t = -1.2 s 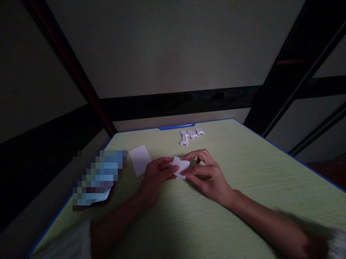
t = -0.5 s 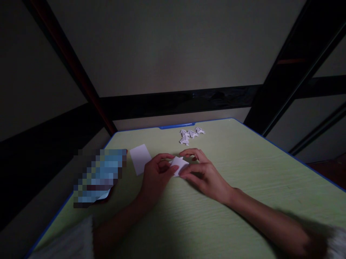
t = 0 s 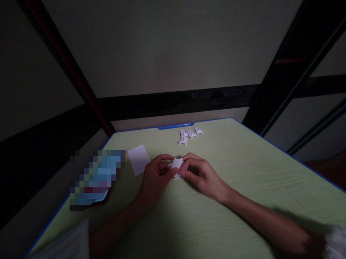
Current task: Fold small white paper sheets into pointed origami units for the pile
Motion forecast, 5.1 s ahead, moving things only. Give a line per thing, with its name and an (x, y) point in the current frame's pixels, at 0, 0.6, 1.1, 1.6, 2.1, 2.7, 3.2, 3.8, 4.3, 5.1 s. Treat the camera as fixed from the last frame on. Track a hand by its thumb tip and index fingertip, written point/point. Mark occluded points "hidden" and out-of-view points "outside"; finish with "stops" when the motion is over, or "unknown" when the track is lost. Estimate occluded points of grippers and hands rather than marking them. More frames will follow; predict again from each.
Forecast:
left hand: (181, 170)/(175, 161) (182, 172)/(176, 159) (179, 168)/(171, 156) (180, 172)/(172, 156) (181, 171)/(173, 157) (181, 170)/(179, 175) (181, 170)/(179, 175) (180, 169)/(179, 176) (184, 172)/(183, 177) (181, 173)/(181, 175)
right hand: (180, 172)/(180, 175) (182, 168)/(181, 172) (186, 157)/(188, 161) (179, 169)/(187, 173) (182, 169)/(184, 173) (179, 166)/(185, 172) (178, 173)/(180, 174) (183, 162)/(183, 164) (183, 164)/(183, 168) (179, 173)/(181, 171)

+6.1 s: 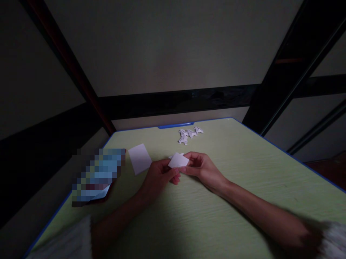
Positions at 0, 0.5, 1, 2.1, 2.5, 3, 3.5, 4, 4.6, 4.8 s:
white folded origami piece: (178, 161) (181, 166) (180, 168) (182, 171) (182, 172) (182, 170) (181, 170) (183, 171) stops
left hand: (181, 169)/(180, 172) (182, 171)/(180, 172) (178, 167)/(174, 163) (178, 171)/(181, 173) (178, 169)/(179, 170) (177, 168)/(178, 167) (175, 168)/(180, 168) (177, 171)/(185, 170) (180, 165)/(179, 174) (182, 168)/(181, 178)
right hand: (179, 169)/(181, 163) (179, 169)/(184, 164) (179, 169)/(183, 165) (184, 164)/(183, 169) (185, 165)/(184, 171) (183, 164)/(184, 171) (183, 162)/(183, 167) (183, 161)/(184, 168) stops

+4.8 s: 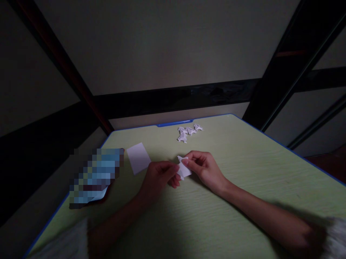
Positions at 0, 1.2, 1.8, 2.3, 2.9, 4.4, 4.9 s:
white folded origami piece: (183, 168) (185, 170) (183, 167) (185, 172) (182, 176) (179, 159) (180, 164)
left hand: (181, 167)/(181, 177) (182, 168)/(181, 180) (179, 165)/(179, 178) (182, 167)/(178, 182) (181, 169)/(174, 183) (178, 163)/(175, 163) (176, 162)/(176, 166)
right hand: (182, 160)/(185, 167) (182, 161)/(186, 171) (178, 165)/(182, 170) (181, 161)/(185, 173) (178, 165)/(183, 177) (180, 168)/(180, 156) (179, 167)/(184, 160)

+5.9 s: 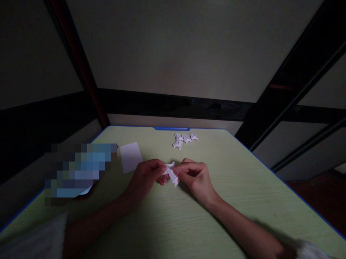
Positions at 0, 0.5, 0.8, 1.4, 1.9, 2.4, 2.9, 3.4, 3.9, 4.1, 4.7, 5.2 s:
white folded origami piece: (171, 173) (171, 174) (170, 174) (170, 175) (170, 175) (169, 176) (170, 174) (170, 173) (170, 175) (172, 178) (172, 181) (171, 184)
left hand: (168, 168)/(169, 173) (171, 166)/(170, 176) (169, 165)/(168, 175) (170, 166)/(168, 177) (170, 164)/(169, 176) (171, 166)/(167, 177) (170, 166)/(168, 175) (169, 164)/(170, 173) (170, 167)/(166, 175) (172, 171)/(167, 179) (175, 173)/(169, 179) (175, 178)/(170, 184)
right hand: (175, 173)/(171, 171) (175, 176)/(173, 174) (175, 175)/(171, 177) (175, 176)/(171, 177) (175, 175)/(171, 178) (174, 176)/(170, 180) (176, 175)/(172, 178) (176, 174)/(173, 176) (174, 174)/(170, 166) (174, 170)/(174, 176) (174, 181)/(173, 181) (171, 184)/(171, 184)

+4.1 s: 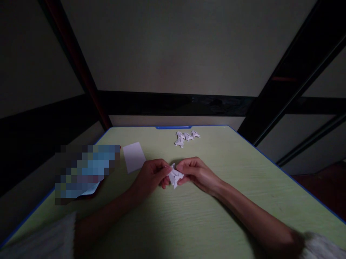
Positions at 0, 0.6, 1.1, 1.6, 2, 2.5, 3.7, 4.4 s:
white folded origami piece: (175, 176) (175, 179) (175, 182) (174, 179) (172, 173) (170, 174) (169, 166) (170, 167)
left hand: (175, 169)/(170, 176) (177, 171)/(173, 177) (178, 176)/(173, 182) (174, 173)/(172, 179) (173, 166)/(171, 170) (174, 170)/(170, 170) (172, 172)/(171, 159) (171, 168)/(170, 159)
right hand: (176, 168)/(177, 173) (177, 178)/(176, 178) (175, 181)/(175, 181) (169, 180)/(177, 182) (173, 171)/(173, 176) (170, 174)/(172, 178) (172, 170)/(172, 172) (176, 173)/(170, 168)

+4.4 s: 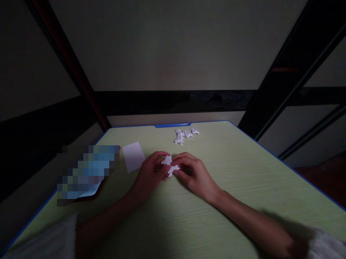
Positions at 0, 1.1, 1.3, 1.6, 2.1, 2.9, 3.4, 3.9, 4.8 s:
white folded origami piece: (170, 165) (172, 165) (172, 165) (175, 160) (190, 151) (193, 147) (191, 139) stops
left hand: (171, 167)/(170, 158) (173, 168)/(171, 159) (174, 173)/(171, 159) (170, 165)/(165, 154) (169, 164)/(167, 158) (168, 167)/(169, 161) (169, 167)/(169, 161) (169, 170)/(171, 166) (146, 166)/(153, 163)
right hand: (176, 171)/(169, 167) (172, 172)/(181, 165) (173, 171)/(183, 165) (179, 163)/(185, 161) (193, 168)/(191, 167) (185, 170)/(193, 153) (186, 165)/(194, 152) (186, 164)/(194, 156) (188, 162)/(193, 159)

